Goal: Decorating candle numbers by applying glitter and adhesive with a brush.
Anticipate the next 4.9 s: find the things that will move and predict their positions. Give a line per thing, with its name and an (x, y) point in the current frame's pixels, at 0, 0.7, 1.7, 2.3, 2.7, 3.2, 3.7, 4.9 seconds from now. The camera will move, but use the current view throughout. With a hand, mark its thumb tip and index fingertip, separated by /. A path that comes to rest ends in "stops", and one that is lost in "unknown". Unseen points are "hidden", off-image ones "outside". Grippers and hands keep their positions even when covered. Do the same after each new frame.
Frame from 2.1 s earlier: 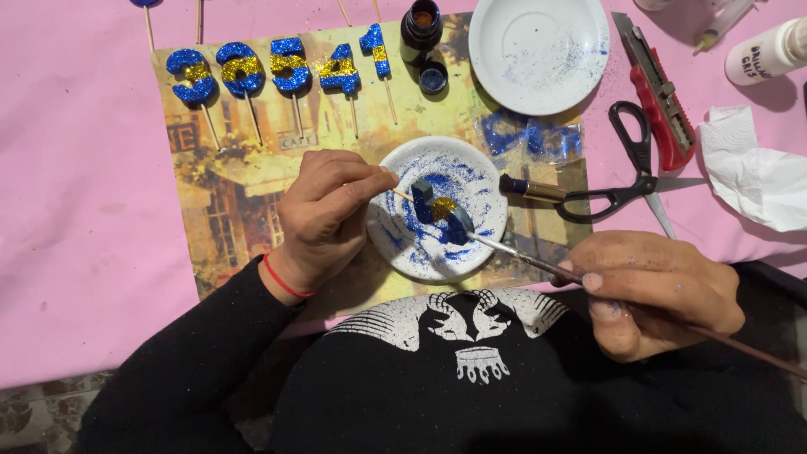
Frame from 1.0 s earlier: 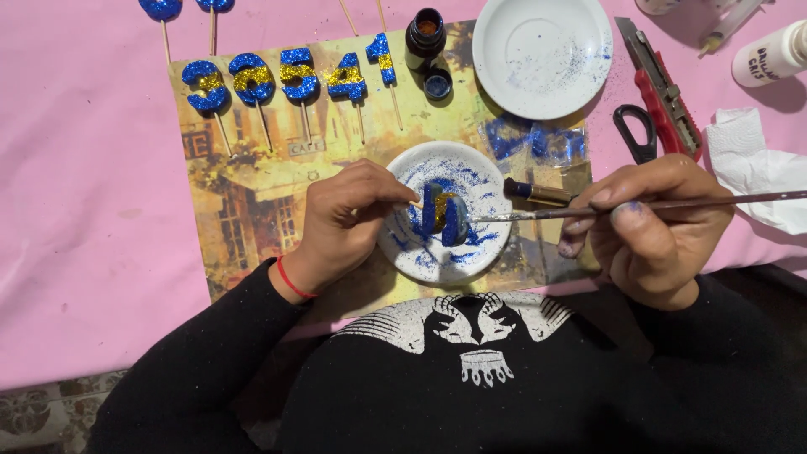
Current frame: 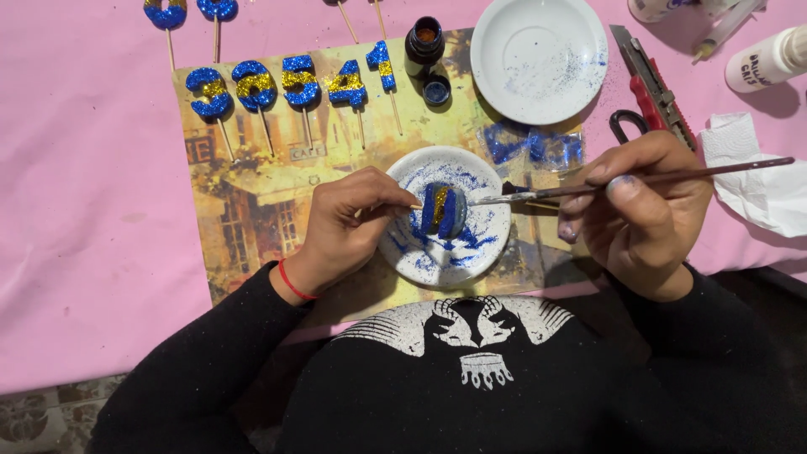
blue and gold number 2 candle: (441, 209) (442, 161) (446, 155) (439, 151) (439, 153) (423, 169) (439, 160) (453, 203)
long thin paintbrush: (630, 182) (614, 85) hidden hidden hidden hidden hidden hidden
left hand: (398, 207)/(416, 204) (411, 202)/(414, 196) (409, 216)/(410, 210) (408, 212)/(408, 206) (409, 213)/(408, 208) (405, 209)/(402, 207) (407, 220)/(405, 216) (416, 247)/(414, 253)
right hand: (615, 180)/(604, 177) (622, 93)/(596, 66) unknown

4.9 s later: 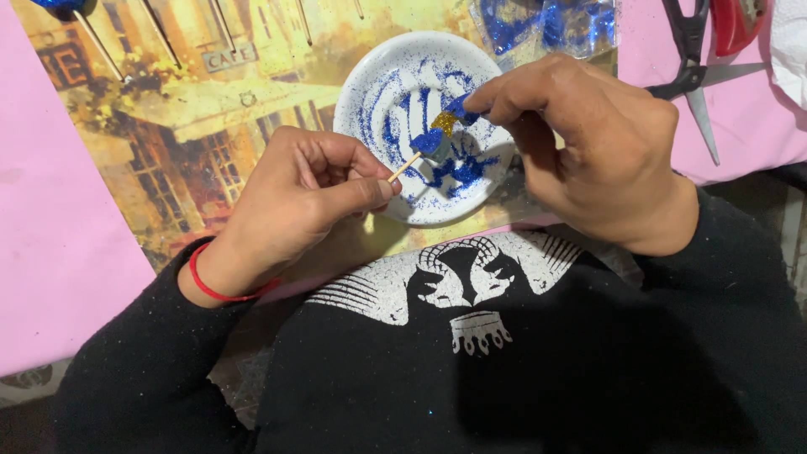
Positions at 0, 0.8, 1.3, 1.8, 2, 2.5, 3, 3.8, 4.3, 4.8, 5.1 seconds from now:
blue and gold number 2 candle: (444, 125) (409, 132) (404, 134) (414, 132) (415, 132) (412, 128) (413, 148) (419, 171) (415, 167) stops
left hand: (396, 188)/(393, 196) (347, 188)/(339, 213) (336, 190)/(342, 209) (344, 187)/(345, 198) (343, 186)/(341, 198) (342, 183)/(340, 194) (357, 186)/(359, 196) (363, 202)/(366, 207) (359, 199)/(363, 209) (354, 192)/(360, 206) (352, 190)/(357, 204)
right hand: (527, 92)/(500, 116) (493, 165)/(459, 143) (472, 201)/(437, 163) (462, 211)/(417, 189) (481, 217)/(455, 174) (446, 197)/(440, 164) (448, 200)/(441, 191) (492, 151)/(489, 173) (511, 160)/(499, 149) (469, 196)/(453, 166) (442, 203)/(418, 175)

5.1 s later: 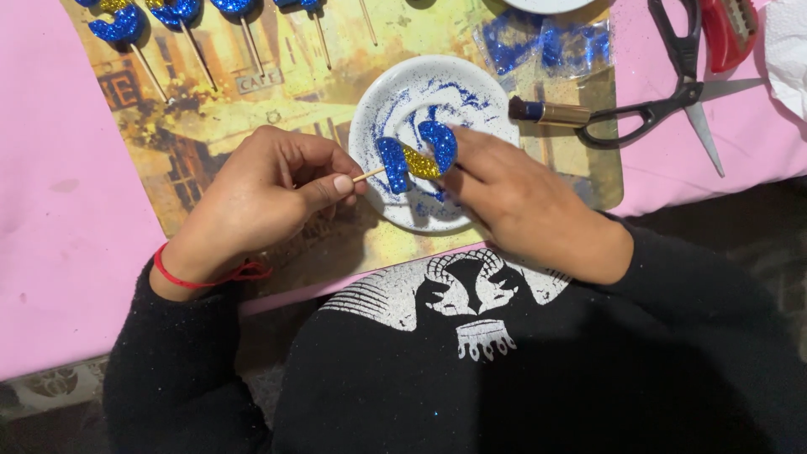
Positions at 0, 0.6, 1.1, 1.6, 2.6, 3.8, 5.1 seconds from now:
blue and gold number 2 candle: (419, 159) (412, 133) (409, 129) (409, 128) (412, 131) (412, 122) (415, 131)
left hand: (360, 182)/(365, 196) (355, 180)/(355, 208) (351, 176)/(351, 204) (354, 175)/(356, 200) (351, 172)/(364, 186) (348, 166)/(354, 185) (357, 176)/(359, 196)
right hand: (447, 195)/(423, 167) (445, 179)/(434, 148) (455, 197)/(431, 163) (449, 176)/(456, 151) (486, 107)/(475, 112) (466, 200)/(426, 173) (471, 126)/(470, 133)

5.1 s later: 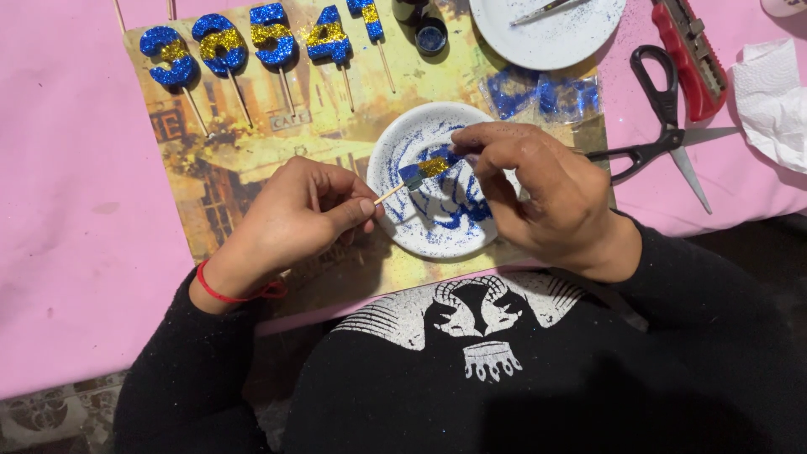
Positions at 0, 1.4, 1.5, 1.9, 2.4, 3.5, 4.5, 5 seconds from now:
blue and gold number 2 candle: (430, 168) (431, 167) (430, 167) (423, 167) (414, 183) (421, 176) (434, 205) (425, 187)
left hand: (378, 206)/(379, 224) (378, 204)/(388, 211) (378, 200)/(388, 211) (374, 197)/(387, 207) (374, 202)/(384, 210) (373, 203)/(386, 211) (373, 239)/(377, 254) (373, 227)/(383, 223)
right hand: (479, 162)/(479, 167) (509, 188)/(514, 196) (512, 189)/(513, 198) (516, 201)/(532, 197) (471, 233)/(443, 202) (484, 170)/(466, 171) (482, 231)/(474, 214) (471, 211)/(472, 208)

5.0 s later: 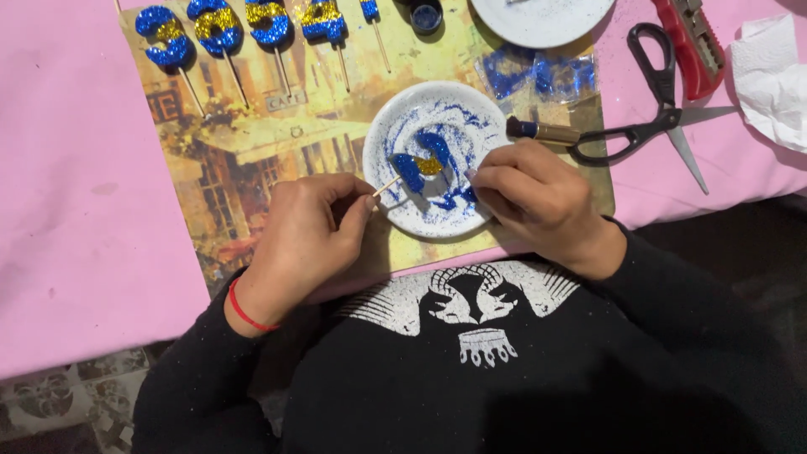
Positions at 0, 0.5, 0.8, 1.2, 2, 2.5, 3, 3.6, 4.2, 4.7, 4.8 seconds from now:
blue and gold number 2 candle: (425, 164) (421, 156) (419, 146) (433, 140) (428, 154) (415, 148) (414, 152) (408, 119) (432, 85) (423, 76) (424, 80)
short gold-handled brush: (543, 132) (543, 132) (539, 122) (445, 206) (430, 211) (528, 126) (529, 126) (527, 93) stops
left hand: (372, 205)/(382, 201) (371, 201)/(382, 195) (382, 202)/(394, 197) (403, 221)/(412, 217) (405, 216)/(413, 219) (395, 205)/(405, 207) (395, 208)/(405, 215) (351, 175)/(363, 191) (369, 135)/(382, 148) (360, 130)/(375, 142) (361, 132)/(375, 144)
right hand: (472, 188)/(473, 185) (519, 148)/(517, 127) (544, 136)/(547, 110) (460, 225)/(453, 209) (439, 226)/(433, 207) (536, 133)/(530, 116) (533, 143)/(530, 100) (545, 111)/(541, 73) unknown

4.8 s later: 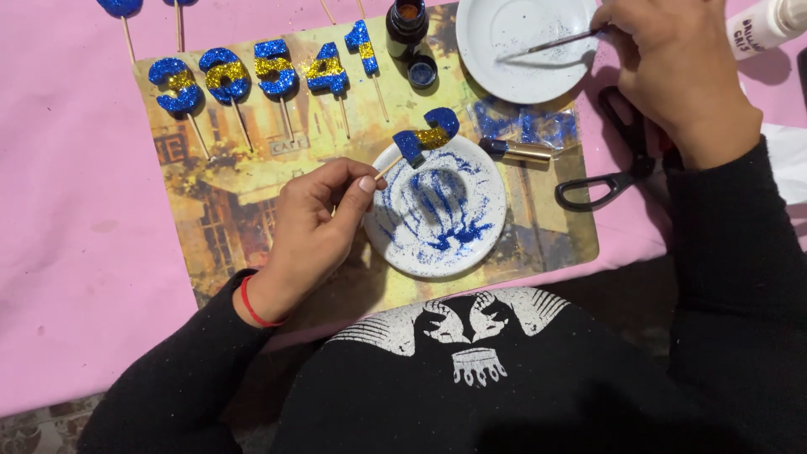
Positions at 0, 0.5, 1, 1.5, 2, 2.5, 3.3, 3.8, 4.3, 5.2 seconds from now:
blue and gold number 2 candle: (427, 136) (427, 137) (428, 155) (454, 171) (442, 170) (439, 177) (438, 178) (440, 178) (446, 188) (448, 190)
long thin paintbrush: (593, 33) (608, 68) (570, 232) (551, 273) (540, 265) (519, 257) (487, 247) (500, 259) (540, 240) (548, 236)
left hand: (371, 180)/(382, 190) (371, 177)/(379, 193) (368, 192)/(371, 212) (408, 236)/(418, 244) (419, 242)/(429, 247) (421, 244)/(424, 251) (420, 245)/(425, 253) (421, 246)/(424, 252) (420, 240)/(424, 245) (420, 240)/(425, 245)
right hand: (629, 52)/(603, 26) (617, 73)/(622, 45) (603, 366)/(600, 272) (605, 305)/(629, 284) (544, 277)/(588, 257) (534, 289)/(544, 244) (529, 261)/(536, 241) (537, 268)/(543, 256) (569, 237)/(562, 227) (575, 234)/(567, 220)

